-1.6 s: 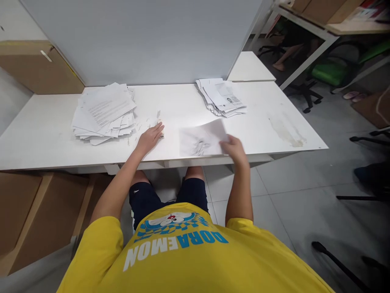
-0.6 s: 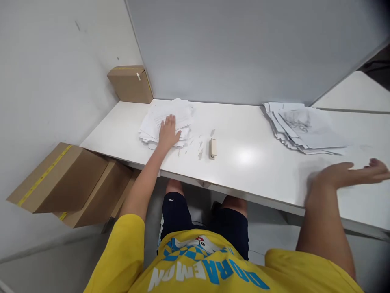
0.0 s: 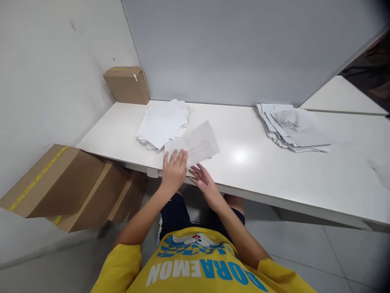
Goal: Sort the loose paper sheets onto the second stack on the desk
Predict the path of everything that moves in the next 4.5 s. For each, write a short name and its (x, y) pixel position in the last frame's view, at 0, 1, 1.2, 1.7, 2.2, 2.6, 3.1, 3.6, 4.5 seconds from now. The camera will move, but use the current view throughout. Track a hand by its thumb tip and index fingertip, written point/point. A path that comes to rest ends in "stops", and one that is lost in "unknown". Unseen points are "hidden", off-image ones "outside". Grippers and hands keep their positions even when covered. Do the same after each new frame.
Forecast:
sheet with printed paragraphs: (193, 145) (251, 182) (233, 178) (239, 193) hidden hidden hidden hidden hidden
printed form with QR code: (163, 122) (170, 143) (172, 150) (197, 200) (209, 202) (221, 204) (236, 176) (236, 167) (234, 169)
right hand: (199, 175)/(197, 164) (249, 192)/(246, 187) (232, 187)/(228, 182) (208, 212)/(205, 200) (257, 199)/(240, 184) (245, 201)/(237, 193) (258, 179)/(255, 175) (258, 169)/(255, 166) (255, 171)/(252, 168)

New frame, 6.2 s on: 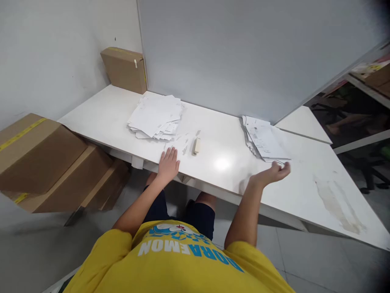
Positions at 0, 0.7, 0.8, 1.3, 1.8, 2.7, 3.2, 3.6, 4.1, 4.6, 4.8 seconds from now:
pair of printed form sheets: (155, 116) (154, 117) (156, 126) (171, 160) (196, 169) (239, 186) (234, 180) (237, 184) (238, 185) (220, 182) (215, 177)
left hand: (179, 162)/(178, 150) (146, 136)/(149, 136) (144, 141)/(146, 140) (155, 154)/(152, 161) (166, 126)/(163, 115) (211, 183)/(222, 190) (204, 164)/(214, 172) (206, 173)/(217, 179) (206, 171)/(215, 165) (205, 179)/(202, 175) (199, 174)/(196, 172)
right hand: (272, 166)/(284, 161) (206, 179)/(205, 172) (202, 178)/(200, 172) (181, 171)/(178, 167) unknown

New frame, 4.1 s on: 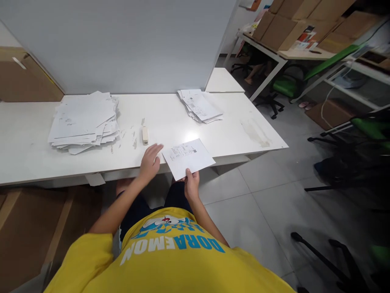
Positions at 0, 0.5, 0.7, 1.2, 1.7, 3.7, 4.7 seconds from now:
pair of printed form sheets: (188, 158) (172, 162) (168, 160) (165, 156) (168, 152) hidden (203, 108)
sheet with dense bold text: hidden hidden hidden hidden hidden (89, 118) (83, 128)
left hand: (160, 158)/(165, 150) (158, 167)/(158, 164) (153, 165)/(153, 164) (150, 159)/(148, 160) (144, 143)/(147, 136) (146, 143)/(150, 140) (104, 139)/(108, 141)
right hand: (187, 168)/(189, 166) (187, 167)/(186, 162) (188, 160)/(186, 158) (182, 155)/(183, 153) (183, 149)/(183, 147) unknown

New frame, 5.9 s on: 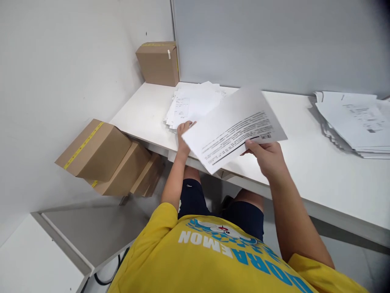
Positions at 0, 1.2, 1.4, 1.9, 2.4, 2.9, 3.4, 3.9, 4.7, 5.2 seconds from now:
sheet with dense bold text: (235, 130) (298, 169) (306, 168) hidden hidden hidden hidden hidden hidden hidden
sheet with faint print: (192, 104) (257, 106) (276, 127) (293, 167) (305, 170) (303, 175) (296, 179) (289, 183) (267, 165) (268, 164)
left hand: (195, 129)/(196, 124) (217, 116)/(208, 117) (253, 156)/(243, 147) (262, 187)/(262, 191) (255, 169)/(259, 180) (264, 160)/(264, 144) (271, 157)/(268, 151) (266, 151)/(265, 154) (245, 135)/(250, 130) (245, 140)/(251, 133)
right hand: (244, 140)/(245, 141) (283, 151)/(277, 144) (296, 142)/(287, 138) (386, 189)/(315, 179) (336, 197)/(308, 199) (325, 195)/(316, 203) (330, 195)/(314, 196) (304, 199)/(303, 189) (287, 179)/(287, 172) (288, 180)/(290, 172)

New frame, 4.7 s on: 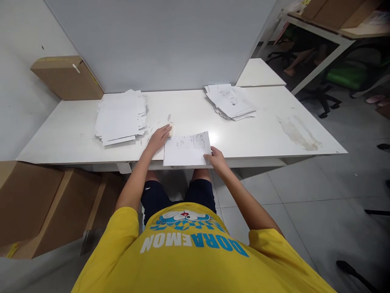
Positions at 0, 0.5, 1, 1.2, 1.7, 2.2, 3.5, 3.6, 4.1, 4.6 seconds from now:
sheet with faint print: (187, 150) (189, 149) (196, 146) (238, 108) (233, 102) stops
bunch of blank white sheets: (119, 118) (119, 118) (119, 118) (119, 118) (119, 118) (121, 122) (126, 119) (126, 120) (128, 122) (128, 116)
left hand: (168, 133)/(172, 128) (171, 136)/(174, 129) (169, 135)/(172, 128) (168, 134)/(169, 128) (171, 139)/(173, 132) (112, 142)/(106, 138) (110, 127)/(110, 131) stops
right hand: (204, 155)/(204, 150) (206, 155)/(205, 149) (217, 151)/(216, 146) (249, 122)/(248, 117) (236, 112)/(251, 103) (146, 125)/(152, 126) (140, 133)/(141, 134) (141, 134)/(142, 135) (140, 136)/(142, 137) (144, 130)/(145, 122)

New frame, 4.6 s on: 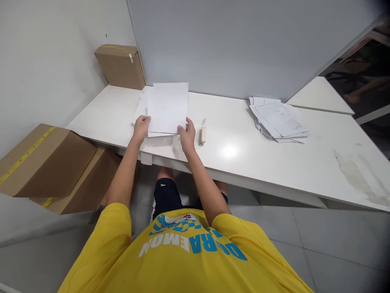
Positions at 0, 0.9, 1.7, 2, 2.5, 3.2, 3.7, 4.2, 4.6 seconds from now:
bunch of blank white sheets: (168, 108) (189, 146) (211, 155) (217, 162) (226, 162) (228, 156) stops
left hand: (150, 117)/(148, 122) (170, 140)/(165, 134) (189, 151)/(188, 146) (193, 160)/(191, 155) (200, 159)/(202, 163) (200, 155)/(199, 149) (199, 150)/(198, 144) (199, 149)/(198, 143) (200, 143)/(199, 139)
right hand: (180, 126)/(182, 118) (213, 154)/(209, 142) (230, 160)/(228, 153) (237, 164)/(233, 161) (236, 166)/(236, 163) (241, 159)/(240, 155) stops

